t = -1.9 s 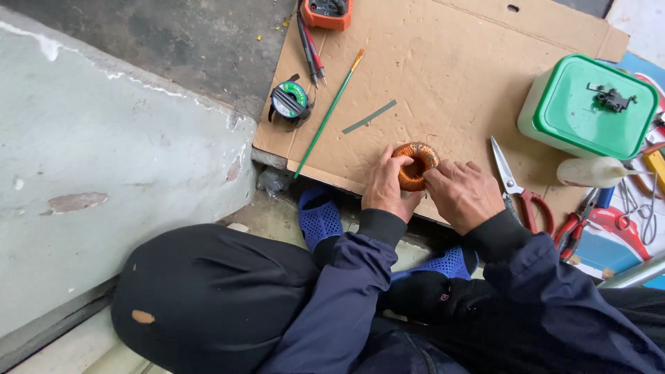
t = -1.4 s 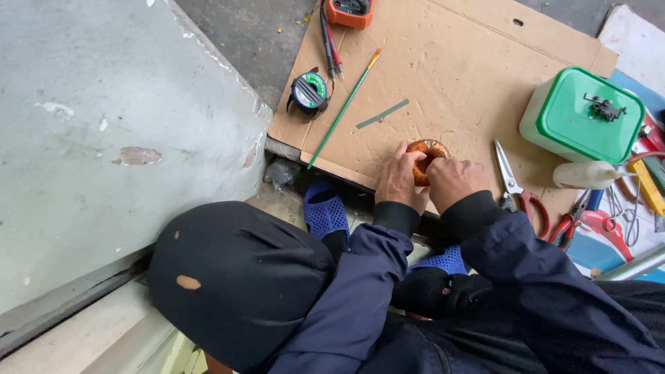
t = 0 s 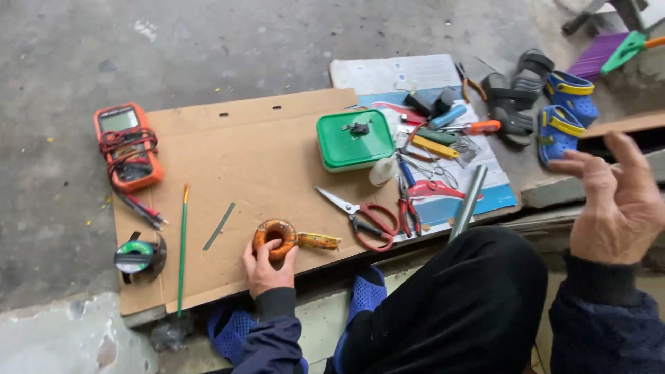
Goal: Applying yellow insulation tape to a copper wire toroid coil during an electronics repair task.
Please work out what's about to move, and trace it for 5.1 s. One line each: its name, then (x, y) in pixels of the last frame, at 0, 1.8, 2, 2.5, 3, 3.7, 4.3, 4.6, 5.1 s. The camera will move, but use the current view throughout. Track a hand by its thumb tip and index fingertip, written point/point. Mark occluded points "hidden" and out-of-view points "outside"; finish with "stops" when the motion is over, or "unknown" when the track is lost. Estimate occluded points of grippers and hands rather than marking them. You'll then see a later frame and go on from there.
copper wire toroid coil: (275, 239) (286, 228) (284, 228) (288, 234) stops
looped metal wire pick: (436, 172) hidden hidden (311, 246) (310, 245) (313, 243) (313, 244) (312, 244) (319, 238)
left hand: (297, 251)/(282, 243) (303, 247)/(290, 237) (304, 247)/(290, 237) (307, 255)/(259, 221) (302, 255)/(265, 220) stops

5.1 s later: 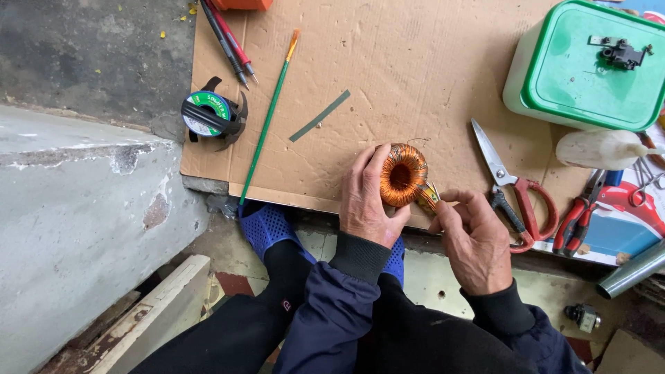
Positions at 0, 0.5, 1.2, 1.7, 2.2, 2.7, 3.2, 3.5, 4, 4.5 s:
copper wire toroid coil: (401, 175) (396, 174) (393, 173) (389, 172) (391, 170) (394, 170) (393, 169) (390, 168) stops
yellow wire-wound shuttle strip: (430, 199) (430, 199) (430, 199) (430, 199) (430, 199) (430, 199) (430, 199) (430, 199) (430, 199) (428, 185)
looped metal wire pick: (437, 196) (446, 191) (436, 199) (438, 197) (437, 193) (430, 192) (424, 193) (451, 185) (539, 157) (539, 157)
left hand: (406, 203)/(390, 146) (405, 202)/(381, 146) (407, 200)/(375, 147) (391, 189)/(386, 175) (388, 189)/(391, 178) (389, 188)/(393, 182) (392, 188)/(393, 186) (390, 188)/(392, 179) (403, 196)/(388, 169) (403, 197)/(387, 174)
right hand: (439, 206)/(437, 198) (444, 192)/(425, 215) (439, 202)/(428, 198) (442, 200)/(430, 195) (437, 199)/(429, 189) (429, 197)/(420, 188) (426, 198)/(415, 193) (446, 190)/(435, 186) (462, 178)/(472, 151) (422, 194)/(427, 179)

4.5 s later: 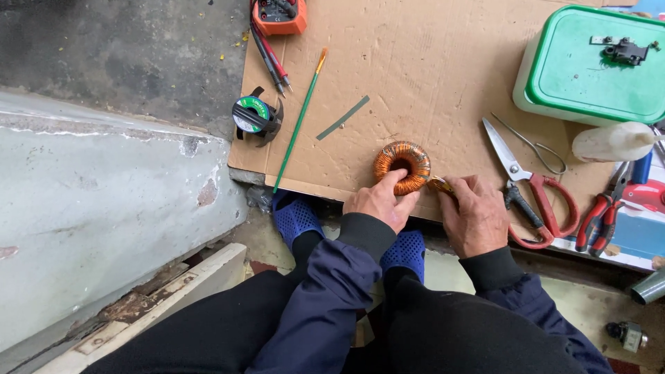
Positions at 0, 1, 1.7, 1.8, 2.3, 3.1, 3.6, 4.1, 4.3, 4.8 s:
copper wire toroid coil: (402, 167) (404, 166) (407, 165) (408, 164) (404, 164) (394, 154) (399, 158) (402, 165) (402, 163) (390, 152)
left hand: (415, 193)/(403, 175) (405, 195)/(405, 175) (406, 197)/(405, 181) (407, 199)/(405, 180) (423, 195)/(401, 170) (407, 181)/(388, 163) (416, 187)/(396, 167) (422, 193)/(403, 172) (422, 191)/(402, 171) (399, 167)/(383, 152)
right hand: (438, 195)/(442, 181) (431, 192)/(427, 182) (431, 191)/(426, 183) (432, 191)/(428, 183) (434, 195)/(440, 183) (429, 194)/(436, 186) (421, 192)/(428, 191) (426, 198)/(430, 194) (429, 203)/(433, 200) (427, 189)/(432, 192)

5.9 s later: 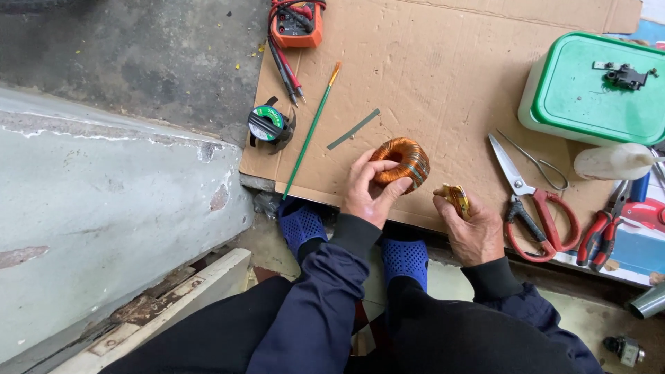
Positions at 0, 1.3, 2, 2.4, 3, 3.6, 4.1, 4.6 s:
copper wire toroid coil: (400, 164) (416, 178) (421, 178) (419, 179) (417, 177) (415, 175) stops
left hand: (412, 178)/(398, 163) (426, 205)/(420, 183) (435, 204)/(421, 188) (435, 202)/(420, 187) (433, 197)/(420, 186) (435, 198)/(419, 180) (434, 196)/(422, 179) (407, 174)/(411, 170)
right hand: (432, 200)/(437, 197) (446, 207)/(450, 202) (447, 207)/(452, 203) (444, 207)/(450, 201) (445, 205)/(450, 199) stops

